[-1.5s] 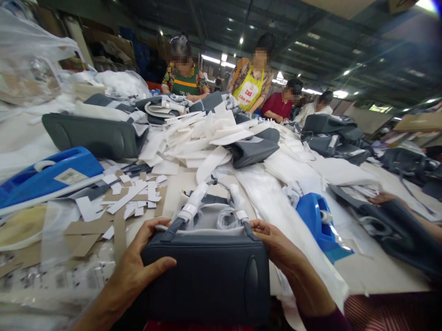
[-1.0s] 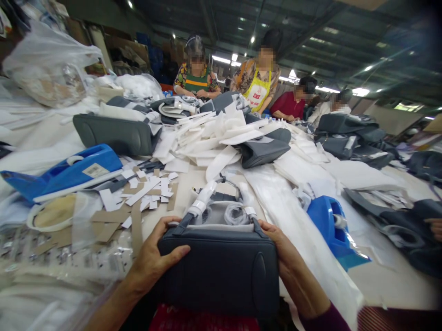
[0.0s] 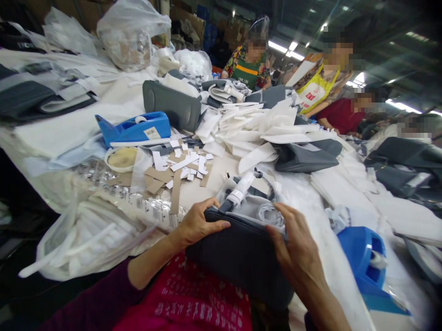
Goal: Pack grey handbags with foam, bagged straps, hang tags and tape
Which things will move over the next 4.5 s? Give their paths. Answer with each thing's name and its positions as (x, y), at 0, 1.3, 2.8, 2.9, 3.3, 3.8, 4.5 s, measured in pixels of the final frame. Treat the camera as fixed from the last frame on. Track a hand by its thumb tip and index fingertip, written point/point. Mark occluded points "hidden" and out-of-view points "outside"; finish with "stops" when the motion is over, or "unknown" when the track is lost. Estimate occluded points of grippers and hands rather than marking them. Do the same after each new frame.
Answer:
dark grey handbag with wrapped handles: (242, 248) (236, 246) (268, 234) (260, 233) (244, 231) (239, 231) (243, 239)
left hand: (230, 225)/(218, 216) (223, 250)/(217, 219) unknown
right hand: (267, 226)/(273, 207) (231, 236)/(240, 232) (290, 269)/(280, 255) (279, 261)/(270, 260) (296, 244)/(299, 226) (273, 229)/(289, 206) (282, 225)/(292, 204)

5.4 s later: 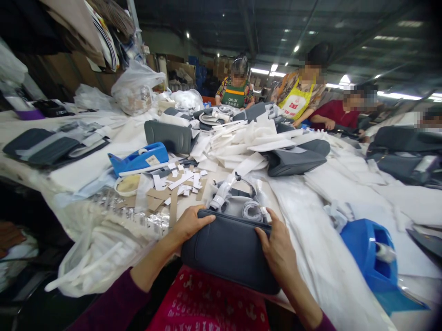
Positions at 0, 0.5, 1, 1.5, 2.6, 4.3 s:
dark grey handbag with wrapped handles: (231, 244) (228, 242) (228, 241) (228, 244) (229, 238) (234, 222)
left hand: (215, 217)/(208, 221) (223, 206)/(216, 197) (221, 198)/(219, 197) (219, 200)/(231, 201) (235, 202)/(241, 201) (252, 184)/(256, 180)
right hand: (261, 227)/(266, 208) (235, 235)/(221, 220) (233, 232)/(221, 220) (232, 233)/(221, 222) (248, 214)/(240, 209) (246, 213)/(239, 209)

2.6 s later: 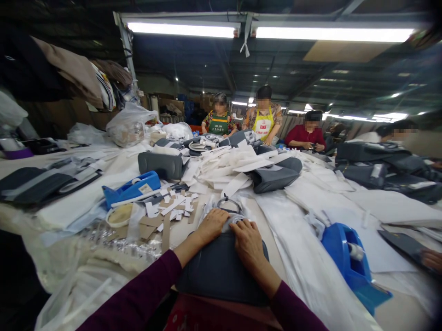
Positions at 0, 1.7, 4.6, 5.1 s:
dark grey handbag with wrapped handles: (222, 257) (227, 241) (225, 258) (225, 259)
left hand: (226, 220)/(230, 219) (239, 202)/(243, 198) (236, 200)/(234, 204) (246, 207)/(251, 199)

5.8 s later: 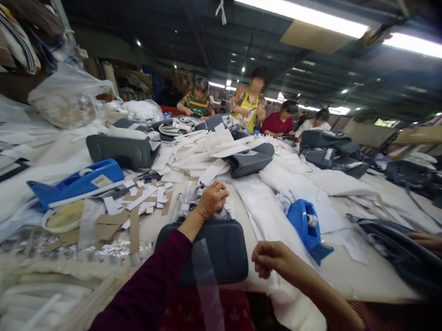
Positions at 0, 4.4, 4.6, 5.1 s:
dark grey handbag with wrapped handles: (204, 248) (194, 253) stops
translucent white wrapping strip: (206, 280) (198, 287) (200, 255) (202, 197)
left hand: (227, 195)/(229, 197) (199, 189)/(201, 181) (194, 191)/(198, 182) (193, 203)/(196, 192)
right hand: (256, 265)/(256, 270) (200, 190)/(202, 190) (200, 196)/(200, 198) (203, 199)/(203, 200)

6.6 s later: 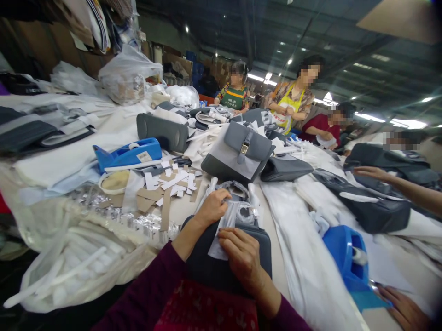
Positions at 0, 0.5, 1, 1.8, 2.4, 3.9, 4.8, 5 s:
translucent white wrapping strip: (224, 231) (226, 230) (225, 232) (231, 225) (228, 245) (229, 226) (232, 237) (232, 238)
left hand: (222, 204)/(232, 202) (221, 204)/(232, 196) (223, 205)/(235, 207) (215, 286)/(233, 239) (216, 284)/(236, 251) (214, 271)/(231, 242) (214, 265)/(231, 257) (215, 266)/(232, 259)
right hand: (229, 242)/(220, 248) (233, 242)/(223, 247) (225, 253)/(217, 264) (223, 279)/(220, 252) (231, 308)/(219, 304) (229, 242)/(232, 245) (395, 275)/(381, 266) (390, 275)/(386, 281)

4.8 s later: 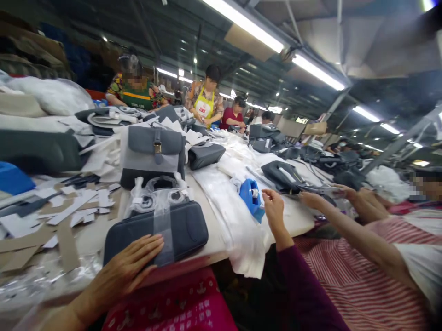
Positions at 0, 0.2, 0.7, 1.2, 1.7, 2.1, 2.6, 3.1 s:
translucent white wrapping strip: (163, 230) (163, 231) (163, 231) (161, 230) (160, 239) (161, 244) (161, 239) (159, 236)
small piece of clear tape: hidden hidden (264, 217) (269, 224) (154, 240) (151, 242) (154, 235) hidden
left hand: (151, 265)/(165, 247) (152, 266)/(165, 247) (152, 266)/(165, 246) (152, 267)/(166, 249) (152, 271)/(158, 252) (151, 272)/(161, 252) (152, 271)/(163, 252) (144, 273)/(160, 253)
right hand: (260, 195)/(257, 194) (264, 197)/(264, 201) (265, 213)/(267, 213) (268, 226)/(267, 230) (159, 236)/(163, 238) (152, 240)/(154, 236) (156, 230)/(153, 225) (187, 194)/(191, 190)

